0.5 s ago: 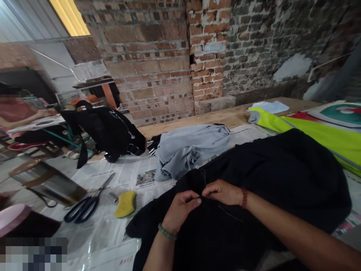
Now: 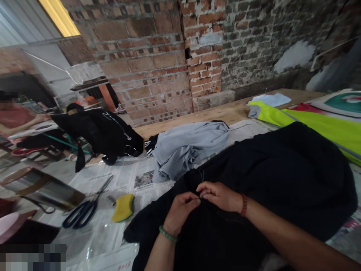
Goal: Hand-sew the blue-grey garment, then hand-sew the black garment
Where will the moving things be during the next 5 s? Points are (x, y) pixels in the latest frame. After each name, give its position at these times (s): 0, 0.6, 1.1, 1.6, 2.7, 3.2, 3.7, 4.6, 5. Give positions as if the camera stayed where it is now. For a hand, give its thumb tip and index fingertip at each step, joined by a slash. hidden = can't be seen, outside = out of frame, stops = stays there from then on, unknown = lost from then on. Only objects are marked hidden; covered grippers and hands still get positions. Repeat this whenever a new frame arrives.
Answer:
sewing needle with thread: (200, 196) (200, 198) (207, 191) (203, 161) (209, 186) (217, 185) (211, 215) (206, 207) (201, 197)
black garment: (251, 194) (247, 192) (245, 190) (248, 201) (248, 196) (249, 197) (247, 201) stops
left hand: (202, 201)/(201, 204) (200, 200)/(201, 205) (201, 203)/(201, 207) (199, 204)/(200, 206) (201, 208)/(201, 212) (200, 211)/(198, 213) (199, 209)/(200, 209) (203, 210)/(206, 210) (198, 205)/(204, 206)
right hand: (205, 196)/(198, 192) (202, 203)/(200, 204) (213, 175)/(214, 179) (205, 149)/(206, 148) (212, 186)/(210, 189) (220, 178)/(217, 177) (215, 222)/(215, 230) (213, 211)/(209, 209) (202, 187)/(198, 189)

